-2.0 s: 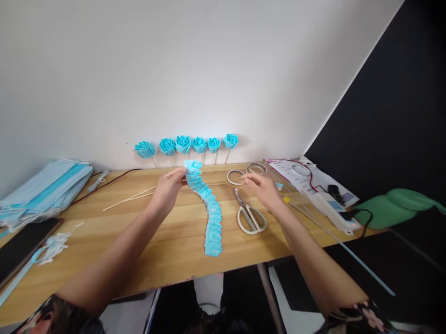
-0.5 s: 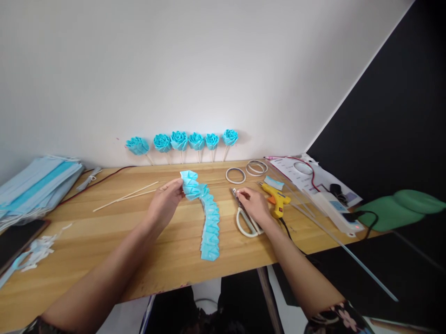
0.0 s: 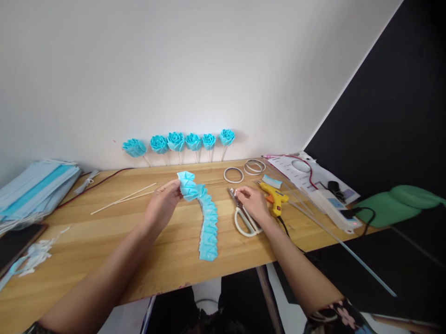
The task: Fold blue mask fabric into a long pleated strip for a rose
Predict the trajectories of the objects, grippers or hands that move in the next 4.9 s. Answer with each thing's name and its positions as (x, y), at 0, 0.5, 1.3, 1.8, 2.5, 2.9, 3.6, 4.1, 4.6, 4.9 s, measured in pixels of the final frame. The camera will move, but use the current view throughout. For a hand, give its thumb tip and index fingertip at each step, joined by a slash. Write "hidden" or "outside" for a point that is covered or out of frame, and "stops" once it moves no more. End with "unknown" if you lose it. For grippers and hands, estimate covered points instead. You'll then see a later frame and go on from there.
small white tape piece: (233, 191) (244, 175) (217, 147) (216, 156) (205, 159) (202, 159) stops
left hand: (183, 180)/(187, 182) (186, 170)/(193, 174) (200, 156)/(207, 163) (204, 158)/(205, 167) (203, 162)/(203, 170) (204, 163)/(207, 167) (200, 158)/(200, 167) stops
right hand: (237, 193)/(235, 195) (246, 175)/(244, 176) (223, 146)/(220, 143) (219, 155)/(220, 147) (213, 161)/(209, 162) (209, 162)/(205, 162) (221, 153)/(216, 149) (213, 157)/(209, 151) (213, 156)/(212, 151) (209, 159)/(207, 158)

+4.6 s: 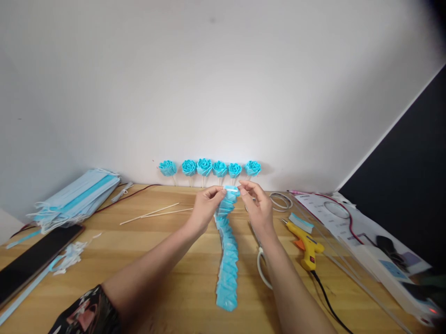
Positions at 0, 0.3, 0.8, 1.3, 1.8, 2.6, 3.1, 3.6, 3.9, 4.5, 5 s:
small white tape piece: hidden hidden hidden hidden hidden hidden (253, 227) (253, 226) (259, 223) (239, 196) (230, 192)
right hand: (242, 189)/(240, 183) (238, 191)/(235, 190) (237, 191)/(236, 196) (245, 187)/(241, 179) (238, 190)/(237, 181) (235, 193)/(234, 181) (266, 215)/(260, 210) (256, 226)/(256, 233) (263, 218)/(261, 221) (248, 197)/(241, 203) (240, 194)/(236, 199)

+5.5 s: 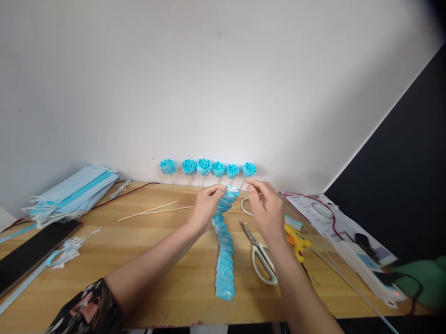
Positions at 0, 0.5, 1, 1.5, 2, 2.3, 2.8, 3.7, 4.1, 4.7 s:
right hand: (250, 187)/(243, 182) (237, 190)/(235, 182) (238, 187)/(233, 179) (236, 195)/(233, 185) stops

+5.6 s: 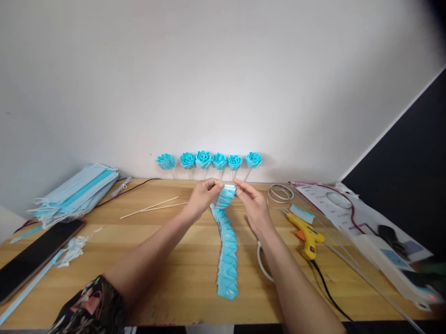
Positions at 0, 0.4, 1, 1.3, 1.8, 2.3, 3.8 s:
small white tape piece: (229, 187) (228, 186) (230, 189) (229, 189) (233, 185) (233, 184) (234, 173)

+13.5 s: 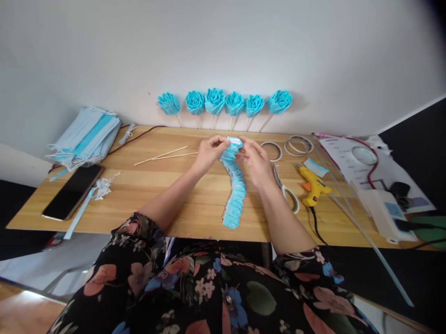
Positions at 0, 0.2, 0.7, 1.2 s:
right hand: (243, 143)/(237, 139) (240, 145)/(237, 146) (242, 143)/(237, 151) (240, 145)/(237, 152)

